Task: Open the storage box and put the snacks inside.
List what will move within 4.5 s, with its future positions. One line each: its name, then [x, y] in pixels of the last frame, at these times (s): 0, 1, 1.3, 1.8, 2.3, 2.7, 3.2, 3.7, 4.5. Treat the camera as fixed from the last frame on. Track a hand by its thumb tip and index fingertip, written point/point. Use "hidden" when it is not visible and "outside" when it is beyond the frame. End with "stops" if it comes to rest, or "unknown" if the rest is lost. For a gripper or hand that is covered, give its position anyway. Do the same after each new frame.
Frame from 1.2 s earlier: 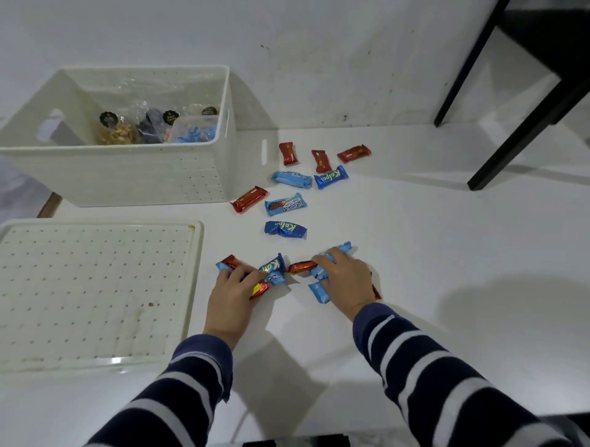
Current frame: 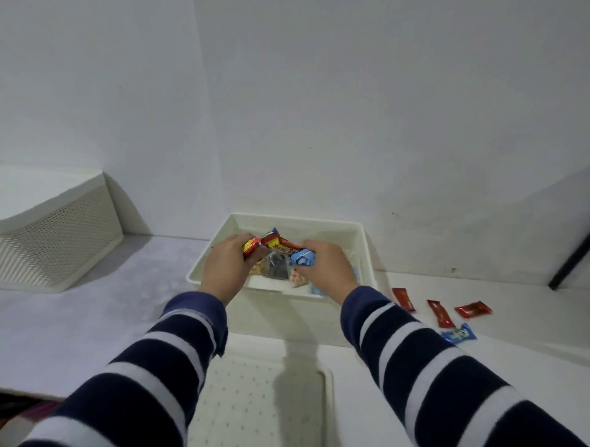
handful of red, yellow and blue snacks: [260, 242] [266, 284] stops
handful of light blue and red snacks: [299, 253] [291, 291] stops
bunch of mostly blue snack packets: [412, 361] [412, 361] [412, 361] [412, 361] [418, 368] [423, 380] [425, 375] [422, 368] [422, 377]
bunch of red and blue snack packets: [454, 323] [454, 323] [454, 323] [454, 323] [458, 340] [474, 353] [474, 353] [462, 349] [458, 377]
left hand: [264, 246]/[259, 247] [291, 254]/[290, 249] [382, 249]/[381, 241] [427, 307]/[427, 300] [421, 338]/[417, 329] [444, 390]/[418, 345] [446, 380]/[423, 343] [423, 312]/[416, 303] [430, 395]/[418, 369]
right hand: [294, 267]/[292, 253] [304, 256]/[302, 250] [393, 266]/[392, 258] [449, 305]/[444, 299] [452, 340]/[444, 323] [492, 438]/[486, 407] [473, 412]/[480, 373] [452, 362]/[444, 331] [452, 384]/[457, 375]

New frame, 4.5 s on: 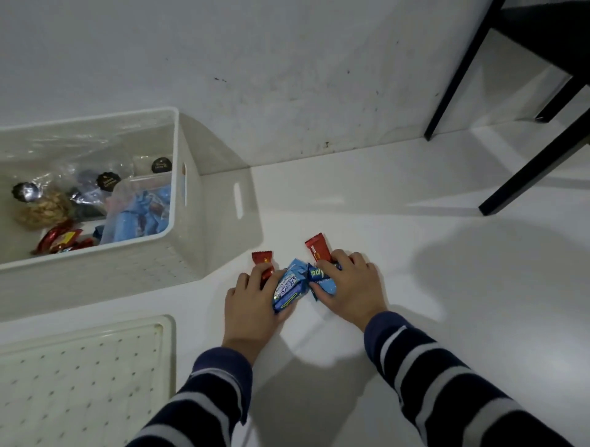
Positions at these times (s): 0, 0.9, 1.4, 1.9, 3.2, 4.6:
white perforated box lid: [78, 387] [78, 387] [78, 387] [78, 387] [52, 443] [71, 190]
bunch of mostly blue snack packets: [287, 285] [198, 124] outside outside hidden hidden
bunch of red and blue snack packets: [323, 272] [297, 148] outside [56, 243] hidden hidden
left hand: [292, 304]/[280, 279] [218, 143]/[206, 156] outside outside outside outside
right hand: [313, 284]/[321, 271] [281, 145]/[288, 129] outside outside/[58, 186] outside/[140, 431] [86, 193]/[148, 162]

